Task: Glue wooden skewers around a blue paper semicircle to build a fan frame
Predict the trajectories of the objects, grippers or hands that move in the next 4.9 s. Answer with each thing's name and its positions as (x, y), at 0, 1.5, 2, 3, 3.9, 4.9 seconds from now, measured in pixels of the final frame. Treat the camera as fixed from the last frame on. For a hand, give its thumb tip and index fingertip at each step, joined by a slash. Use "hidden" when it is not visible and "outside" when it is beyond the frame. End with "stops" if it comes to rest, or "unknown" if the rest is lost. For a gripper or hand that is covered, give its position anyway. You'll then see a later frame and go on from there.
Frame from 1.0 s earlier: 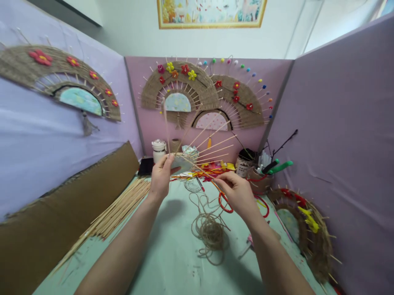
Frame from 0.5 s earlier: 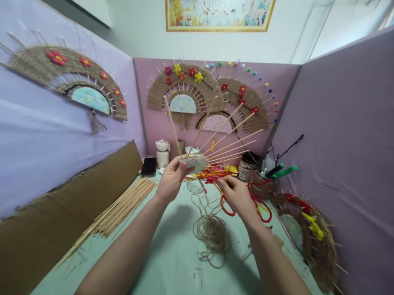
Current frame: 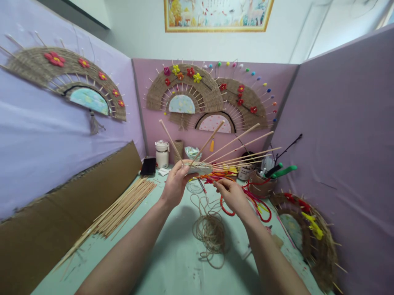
blue paper semicircle with radiating skewers: (198, 168) (192, 167) (179, 162) (183, 163) (189, 170) (184, 168)
left hand: (190, 165)/(193, 163) (193, 165)/(191, 164) (187, 163)/(182, 162) (178, 156)/(174, 157) (183, 159)/(181, 159) (179, 158)/(174, 158)
right hand: (216, 183)/(215, 188) (219, 182)/(220, 188) (245, 169)/(246, 176) (230, 173)/(228, 177) (216, 181)/(218, 189) (215, 182)/(217, 188)

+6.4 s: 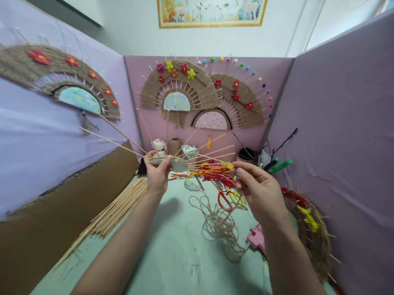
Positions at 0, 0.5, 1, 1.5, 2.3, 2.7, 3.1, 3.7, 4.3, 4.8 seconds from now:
blue paper semicircle with radiating skewers: (171, 164) (177, 165) (178, 165) (191, 166) (176, 160) (175, 161) (175, 164) (169, 164) (167, 158) (170, 161)
loose tangle of jute twine: (220, 226) (217, 229) (217, 230) (215, 230) (217, 229) (218, 229) (220, 227) (227, 220) (224, 227) (224, 228)
left hand: (172, 156)/(157, 152) (165, 152)/(161, 154) (159, 154)/(158, 155) (186, 163)/(189, 163) (180, 160)/(182, 156) (178, 162)/(178, 158) (179, 163)/(178, 160) (176, 166)/(175, 162) (168, 154)/(169, 154) (167, 155)/(172, 155)
right hand: (236, 169)/(233, 164) (200, 192)/(201, 196) (195, 190)/(201, 188) (209, 173)/(206, 173) (202, 178)/(201, 184) (223, 169)/(225, 175) (239, 164)/(240, 170) (261, 166)/(264, 158) (214, 179)/(213, 180) (201, 192)/(201, 195)

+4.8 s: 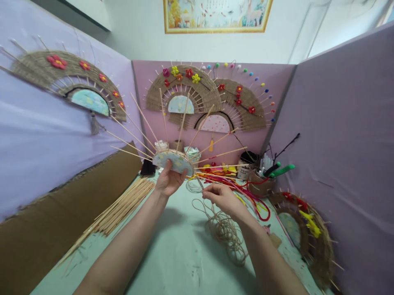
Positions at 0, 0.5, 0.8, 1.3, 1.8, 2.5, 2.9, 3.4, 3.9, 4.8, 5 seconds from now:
blue paper semicircle with radiating skewers: (174, 162) (173, 166) (175, 167) (174, 164) (169, 164) (169, 161) (174, 162) (180, 165) (182, 169) (165, 162) (162, 160)
left hand: (170, 156)/(176, 156) (172, 164)/(177, 159) (172, 167)/(180, 162) (170, 161)/(179, 159) (166, 159)/(174, 159) (163, 155)/(172, 154) (167, 155)/(176, 153) (171, 158)/(184, 156) (194, 177)/(200, 161) (177, 163)/(178, 155) (174, 162)/(175, 153)
right hand: (203, 193)/(203, 196) (201, 192)/(207, 190) (198, 188)/(200, 183) (213, 175)/(213, 184) (252, 170)/(254, 164) (230, 176)/(227, 176) (204, 198)/(200, 202) (198, 189)/(198, 177) (199, 185)/(197, 185) (194, 190)/(190, 197) (198, 187)/(197, 195)

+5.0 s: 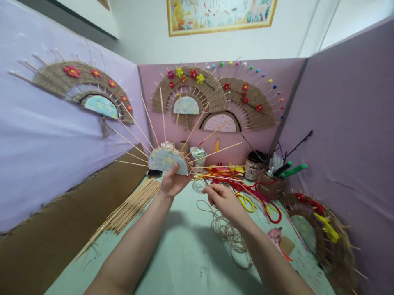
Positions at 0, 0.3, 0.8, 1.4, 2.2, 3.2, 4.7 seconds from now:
blue paper semicircle with radiating skewers: (169, 161) (164, 159) (169, 161) (163, 159) (178, 162) (193, 167) (212, 181)
loose tangle of jute twine: (229, 230) (235, 231) (239, 228) (234, 240) (234, 228) (240, 228) (247, 232)
left hand: (180, 162)/(182, 154) (175, 160)/(177, 152) (181, 163)/(183, 155) (169, 154)/(179, 148) (185, 159)/(192, 156) (203, 169)/(207, 171) (223, 188)/(227, 186)
right hand: (205, 187)/(204, 195) (225, 186)/(229, 193) (240, 173)/(240, 178) (197, 206)/(199, 212) (185, 230)/(189, 237) (239, 169)/(238, 174) (250, 166)/(250, 170)

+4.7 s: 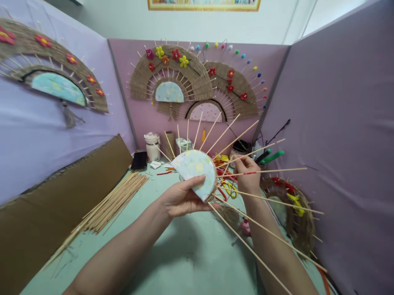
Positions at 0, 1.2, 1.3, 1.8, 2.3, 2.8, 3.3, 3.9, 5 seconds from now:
blue paper semicircle with radiating skewers: (196, 171) (184, 162) (181, 159) (173, 155) (185, 164) (202, 178) (199, 175) (182, 163) (195, 175)
loose tangle of jute twine: (229, 217) (226, 214) (226, 213) (225, 211) (223, 213) (224, 217) (222, 214) (225, 216) (221, 215)
left hand: (206, 178)/(210, 176) (194, 169)/(195, 166) (191, 167)/(191, 162) (182, 162)/(181, 156) (188, 170)/(193, 170) (204, 188)/(216, 186) (200, 184)/(213, 177) (185, 172)/(193, 164) (190, 181)/(207, 182)
right hand: (233, 155)/(233, 159) (232, 156)/(233, 159) (232, 156)/(233, 160) (257, 154)/(259, 153) (227, 162)/(227, 164) (216, 162)/(216, 168) (230, 157)/(229, 160) (230, 157)/(231, 159) (212, 168)/(213, 168)

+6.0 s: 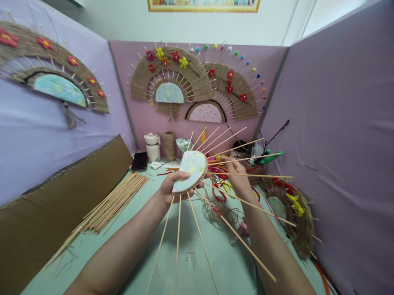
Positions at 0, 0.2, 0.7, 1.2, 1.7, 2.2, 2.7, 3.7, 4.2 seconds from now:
blue paper semicircle with radiating skewers: (191, 170) (190, 170) (192, 172) (187, 171) (186, 177) (186, 181) (198, 167) (186, 166) (174, 160)
left hand: (188, 177)/(205, 167) (187, 176)/(203, 167) (189, 181)/(205, 172) (187, 168)/(193, 166) (187, 169)/(198, 170) (196, 172)/(202, 176) (196, 177)/(200, 168) (183, 163)/(181, 160) (171, 157)/(170, 154)
right hand: (225, 157)/(219, 160) (213, 167)/(206, 167) (207, 168)/(207, 172) (201, 170)/(202, 174) (204, 171)/(203, 172) (205, 171)/(197, 166) (218, 161)/(214, 161) (217, 161)/(217, 163) (255, 151)/(253, 145)

